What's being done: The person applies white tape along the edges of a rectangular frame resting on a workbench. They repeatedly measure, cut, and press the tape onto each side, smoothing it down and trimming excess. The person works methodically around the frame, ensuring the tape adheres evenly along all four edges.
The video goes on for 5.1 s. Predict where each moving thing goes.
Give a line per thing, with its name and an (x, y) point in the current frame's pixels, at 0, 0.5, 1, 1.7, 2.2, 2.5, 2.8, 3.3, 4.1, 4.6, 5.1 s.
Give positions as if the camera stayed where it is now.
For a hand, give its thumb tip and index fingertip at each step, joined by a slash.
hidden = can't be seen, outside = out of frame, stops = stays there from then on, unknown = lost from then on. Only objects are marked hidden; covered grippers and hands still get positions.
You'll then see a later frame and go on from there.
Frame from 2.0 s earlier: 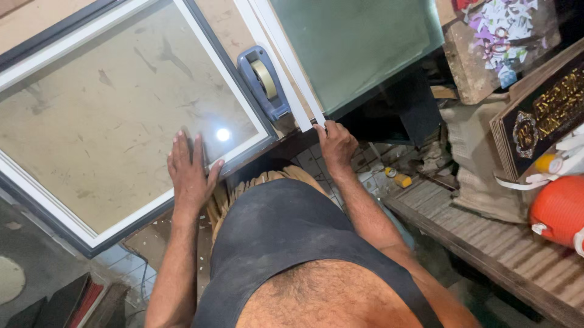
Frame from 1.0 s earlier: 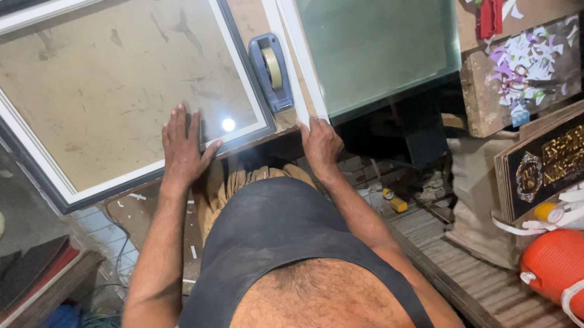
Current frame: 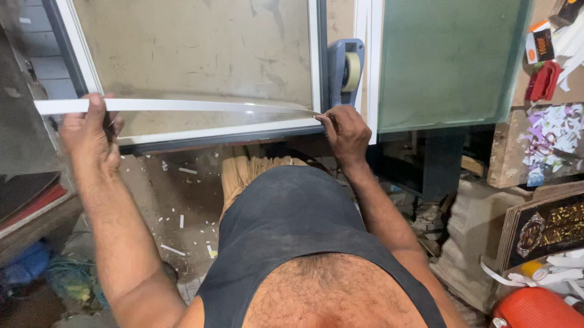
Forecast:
long white strip: (181, 105) (216, 120) (227, 137) (221, 129) stops
long white strip: hidden hidden hidden (379, 90) (383, 35) (248, 6) outside outside outside outside outside
left hand: (100, 94)/(98, 96) (108, 140)/(112, 132) (127, 154)/(124, 145) (116, 153)/(111, 150) (232, 85)/(228, 78) (256, 46)/(267, 35) outside outside outside (72, 38)/(42, 8) (102, 111)/(75, 100)
right hand: (319, 115)/(328, 116) (324, 123)/(322, 110) (323, 135)/(326, 123) (369, 140)/(377, 142) (391, 121)/(397, 121) (305, 93)/(309, 90) (316, 14)/(319, 10) outside outside (370, 24)/(381, 14) (372, 127)/(382, 132)

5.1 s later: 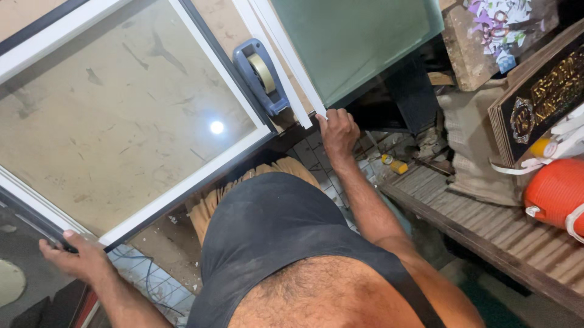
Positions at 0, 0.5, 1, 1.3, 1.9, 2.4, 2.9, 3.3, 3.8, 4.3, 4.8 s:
shorter white strip: (290, 56) (297, 64) (296, 61) (293, 52) (288, 51) (206, 74) (210, 63) (218, 69) (223, 75) stops
left hand: (68, 237)/(40, 242) (86, 242)/(60, 248) (95, 249)/(70, 257) (100, 240)/(71, 248) (117, 174)/(85, 170) (201, 116)/(185, 99) (231, 107)/(220, 81) (234, 107)/(224, 80) (234, 111)/(224, 87) (243, 132)/(236, 104) (243, 133)/(237, 105)
right hand: (317, 118)/(328, 118) (329, 110)/(339, 116) (321, 121)/(333, 121) (321, 119)/(333, 120) (318, 121)/(321, 119) (258, 136)/(257, 129) (253, 124)/(256, 120) (256, 140)/(258, 127) (262, 142)/(260, 128) (267, 132)/(274, 116) (273, 95)/(275, 99)

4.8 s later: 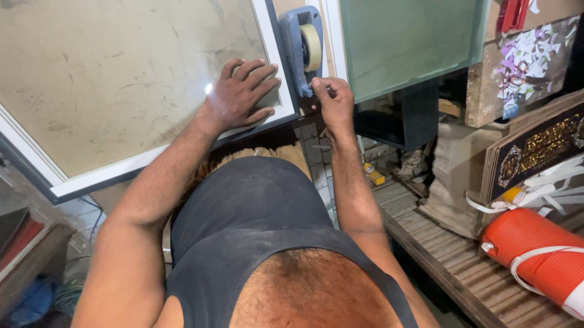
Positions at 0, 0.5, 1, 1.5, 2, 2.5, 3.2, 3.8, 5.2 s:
shorter white strip: (269, 41) (269, 43) (267, 46) (267, 47) (266, 43) (269, 43) (259, 25) (256, 18) outside
left hand: (273, 111)/(276, 79) (272, 111)/(273, 80) (271, 112)/(272, 79) (271, 112)/(272, 79) (271, 113)/(271, 81) (272, 112)/(273, 79) (270, 112)/(271, 79) (269, 114)/(271, 82) (293, 83)/(293, 57)
right hand: (316, 81)/(314, 85) (314, 95)/(316, 95) (304, 114)/(300, 113) (288, 112)/(299, 110) (284, 112)/(301, 117) (284, 114)/(297, 116) (289, 115)/(299, 106) (317, 80)/(315, 82) (290, 85)/(294, 68)

